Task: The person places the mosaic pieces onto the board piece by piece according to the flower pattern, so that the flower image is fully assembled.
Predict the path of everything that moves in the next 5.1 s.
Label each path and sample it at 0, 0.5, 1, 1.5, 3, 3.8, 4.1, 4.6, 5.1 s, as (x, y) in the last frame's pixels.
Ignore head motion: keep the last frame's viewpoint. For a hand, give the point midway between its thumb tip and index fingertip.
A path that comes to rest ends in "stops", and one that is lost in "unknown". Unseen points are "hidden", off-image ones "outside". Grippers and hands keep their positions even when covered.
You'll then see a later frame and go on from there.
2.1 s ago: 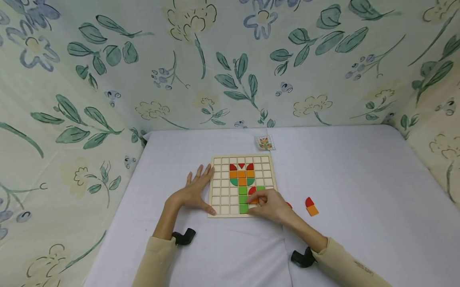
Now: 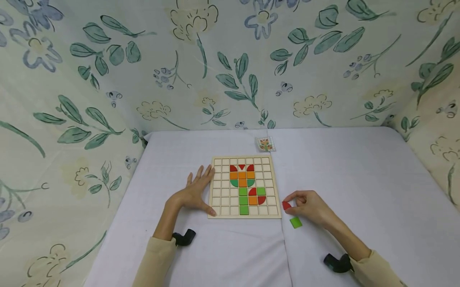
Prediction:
red quarter-circle tile: (287, 206) (285, 194) (256, 189) (237, 189) stops
right hand: (290, 207) (288, 196) (259, 192) (239, 191) (249, 188) (305, 197) (318, 207) stops

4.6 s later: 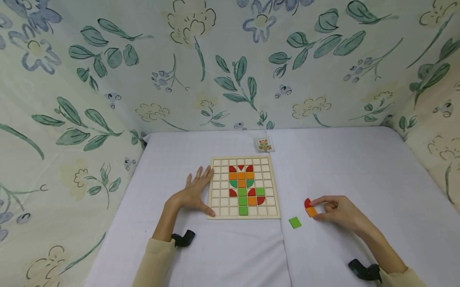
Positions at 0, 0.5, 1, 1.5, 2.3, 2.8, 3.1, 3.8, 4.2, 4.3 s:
orange square tile: (311, 212) (311, 212) (309, 211) (307, 211) (295, 204) (251, 202) (239, 201) (234, 202) stops
right hand: (317, 213) (318, 213) (314, 213) (313, 213) (301, 205) (256, 204) (244, 204) (238, 204) stops

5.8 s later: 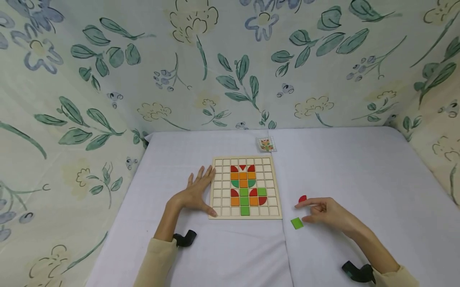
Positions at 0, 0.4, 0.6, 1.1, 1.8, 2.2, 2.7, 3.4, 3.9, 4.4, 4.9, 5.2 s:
green square tile: (297, 223) (297, 223) (296, 222) (295, 219) (293, 215) (287, 202) (257, 193) (232, 191) (230, 191) (226, 192) stops
right hand: (304, 215) (302, 224) (301, 224) (303, 221) (300, 216) (293, 203) (262, 195) (237, 193) (234, 193) (232, 193) (230, 194) (235, 192)

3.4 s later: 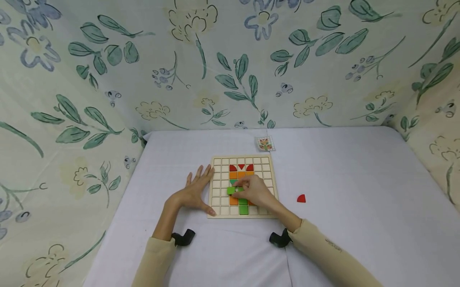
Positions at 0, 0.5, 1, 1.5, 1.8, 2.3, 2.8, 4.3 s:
right hand: (235, 192) (233, 192) (230, 192) (229, 193) (234, 191) (281, 186) (311, 197) (303, 200)

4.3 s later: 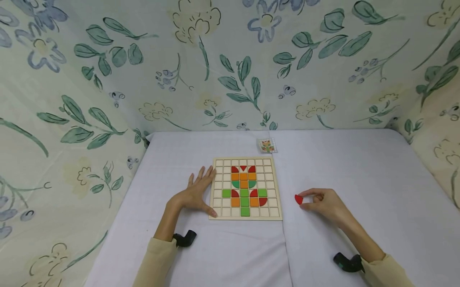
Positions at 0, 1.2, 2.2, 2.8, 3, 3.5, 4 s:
red quarter-circle tile: (298, 199) (289, 193) (230, 202) (229, 203) (228, 203) (226, 202) hidden
right hand: (304, 202) (294, 196) (234, 205) stops

